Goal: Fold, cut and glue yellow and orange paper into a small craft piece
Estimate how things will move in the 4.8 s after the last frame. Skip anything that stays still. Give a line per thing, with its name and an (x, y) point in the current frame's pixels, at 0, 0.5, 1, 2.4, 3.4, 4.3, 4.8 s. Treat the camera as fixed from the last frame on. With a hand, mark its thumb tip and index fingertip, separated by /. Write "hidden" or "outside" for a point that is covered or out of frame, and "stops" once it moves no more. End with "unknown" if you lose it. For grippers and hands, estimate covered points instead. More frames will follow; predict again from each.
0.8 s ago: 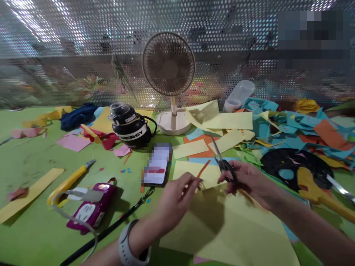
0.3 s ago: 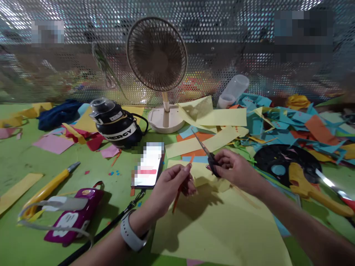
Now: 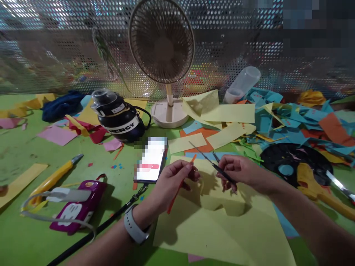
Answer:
black-handled scissors: (215, 166) (216, 169) (213, 175) (216, 182) stops
narrow orange paper strip: (181, 184) (176, 187) (177, 192) (175, 194) stops
left hand: (194, 164)/(195, 171) (189, 167)/(192, 169) (190, 171)/(194, 169) (190, 174)/(193, 169) (190, 176)/(194, 175) stops
right hand: (216, 172)/(220, 172) (215, 174)/(222, 177) (211, 181)/(223, 183) (215, 194)/(225, 191) stops

